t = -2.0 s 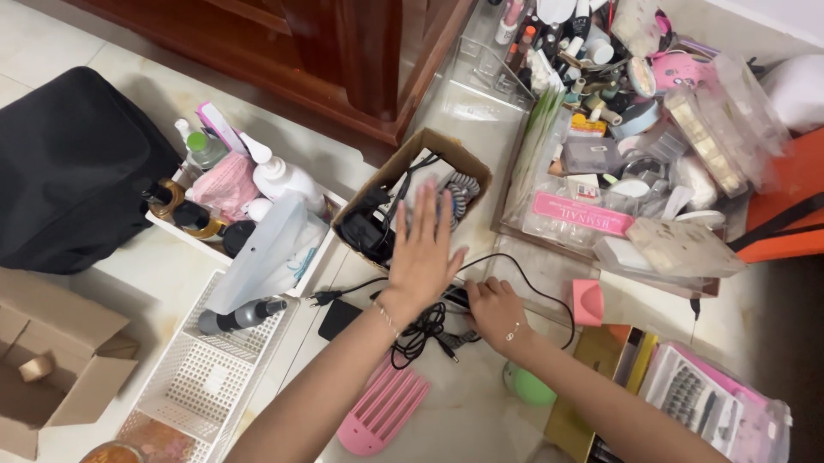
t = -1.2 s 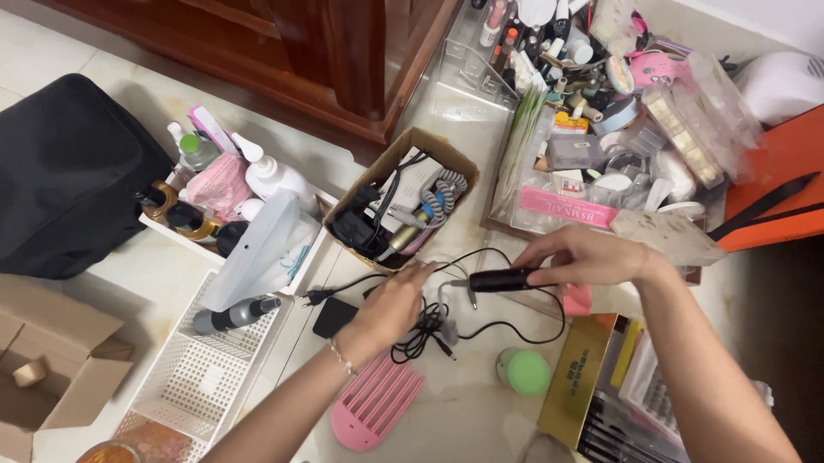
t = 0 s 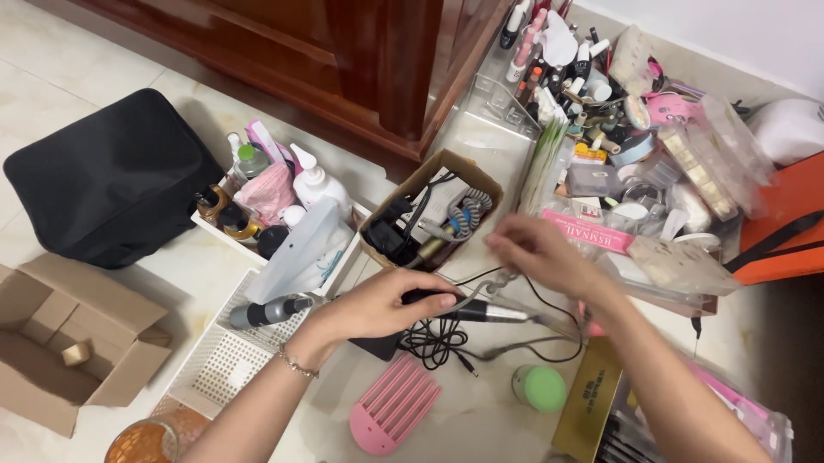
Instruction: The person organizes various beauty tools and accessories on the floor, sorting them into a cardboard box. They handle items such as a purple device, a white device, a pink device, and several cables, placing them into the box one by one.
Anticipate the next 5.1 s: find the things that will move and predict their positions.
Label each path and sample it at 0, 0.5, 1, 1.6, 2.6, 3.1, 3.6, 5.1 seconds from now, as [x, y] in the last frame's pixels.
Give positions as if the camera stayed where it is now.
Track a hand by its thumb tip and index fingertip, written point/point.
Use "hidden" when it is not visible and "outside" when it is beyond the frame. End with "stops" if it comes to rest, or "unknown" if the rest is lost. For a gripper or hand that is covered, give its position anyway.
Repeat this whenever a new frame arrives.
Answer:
black nail drill handpiece with gray coiled cord: [461, 307] [436, 302] [430, 280] [431, 266] [440, 267] [437, 198] [434, 205] [427, 215]
left hand: [454, 301]/[468, 295] [434, 316]/[432, 297] [421, 295]/[418, 277] [426, 285]/[420, 262] [431, 278]/[428, 255] [432, 223]/[422, 193] [426, 236]/[423, 202] [381, 381]/[386, 319]
right hand: [490, 243]/[491, 249] [467, 248]/[482, 258] [462, 286]/[479, 301] [451, 277]/[454, 274] [466, 218]/[462, 213] [444, 223]/[451, 210] [451, 230]/[447, 193] [427, 344]/[428, 328]

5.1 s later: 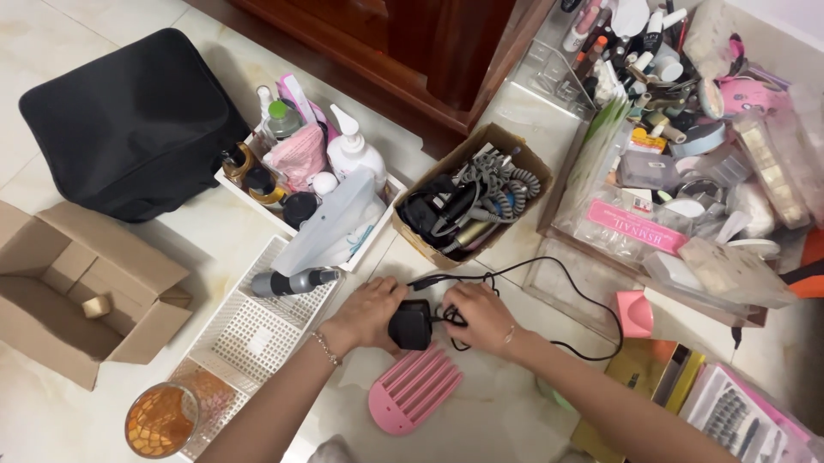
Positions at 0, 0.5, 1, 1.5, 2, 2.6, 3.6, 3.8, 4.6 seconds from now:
black power adapter with thin cable: [409, 324] [415, 319] [420, 314] [402, 308] [388, 299] [396, 300] [368, 309] [371, 309] [380, 307]
black power cord with plug: [566, 275] [583, 288] [631, 254] [621, 318] [660, 303] [733, 252] [690, 243] [666, 251] [682, 324]
left hand: [396, 359]/[405, 297] [405, 338]/[414, 295] [414, 342]/[424, 284] [454, 337]/[483, 312] [433, 303]/[460, 287] [426, 298]/[443, 281] [413, 304]/[410, 295] [437, 294]/[432, 285] [476, 204]/[496, 229]
right hand: [446, 327]/[448, 310] [506, 288]/[499, 265] [581, 252]/[576, 243] [528, 360]/[530, 339] [593, 299]/[576, 292] [711, 197]/[678, 211] [680, 198]/[675, 222] [637, 213]/[631, 234] [493, 287]/[492, 254]

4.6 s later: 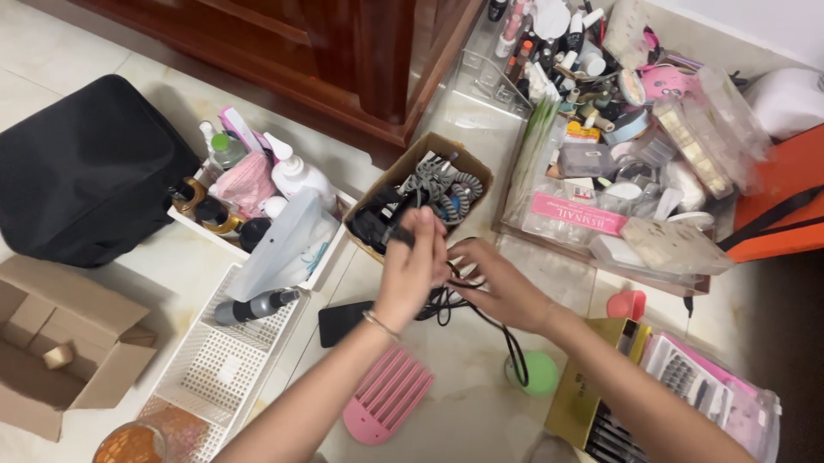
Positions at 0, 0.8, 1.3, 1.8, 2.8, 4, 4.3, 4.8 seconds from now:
black power cord with plug: [470, 291] [468, 256] [416, 290] [431, 257] [459, 253] [464, 267] [450, 191] [415, 170]
left hand: [420, 210]/[443, 231] [454, 270]/[460, 318] [414, 221]/[450, 247] [413, 211]/[468, 220] [460, 242]/[443, 279] [473, 232]/[456, 289] [443, 167]/[445, 217] [420, 125]/[437, 153]
right hand: [451, 286]/[446, 255] [483, 231]/[483, 236] [427, 326]/[444, 361] [438, 287]/[452, 332] [466, 251]/[477, 275] [471, 268]/[473, 286] [453, 188]/[443, 168] [423, 182]/[422, 135]

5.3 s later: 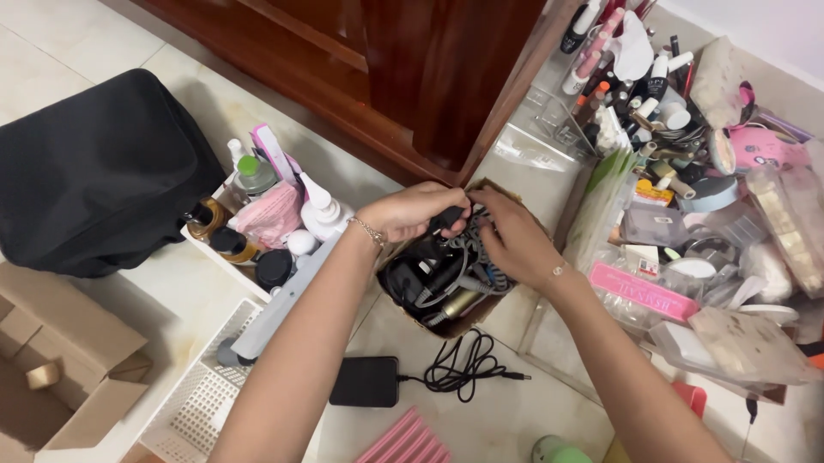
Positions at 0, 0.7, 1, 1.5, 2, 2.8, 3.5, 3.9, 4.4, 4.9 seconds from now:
black power adapter with thin cable: [364, 382] [364, 382] [364, 382] [364, 382] [364, 382] [364, 382] [364, 382] [364, 382] [383, 379] [421, 395]
black power cord with plug: [453, 217] [468, 224] [465, 219] [468, 209] [473, 216] [454, 216] [457, 229] stops
left hand: [480, 200]/[467, 222] [485, 226]/[461, 240] [469, 238]/[452, 247] [458, 231]/[454, 220] [455, 235]/[463, 209] [438, 232]/[445, 219] [416, 252]/[415, 233] [414, 308]/[399, 294] [385, 411]/[399, 351] [440, 416]/[427, 362]
right hand: [479, 219]/[464, 191] [469, 228]/[449, 206] [466, 229]/[449, 210] [477, 211]/[471, 199] [473, 218]/[467, 210] [458, 219]/[461, 229] [477, 300]/[533, 269] [471, 386]/[490, 328] [499, 372]/[458, 340] [454, 372]/[469, 384]

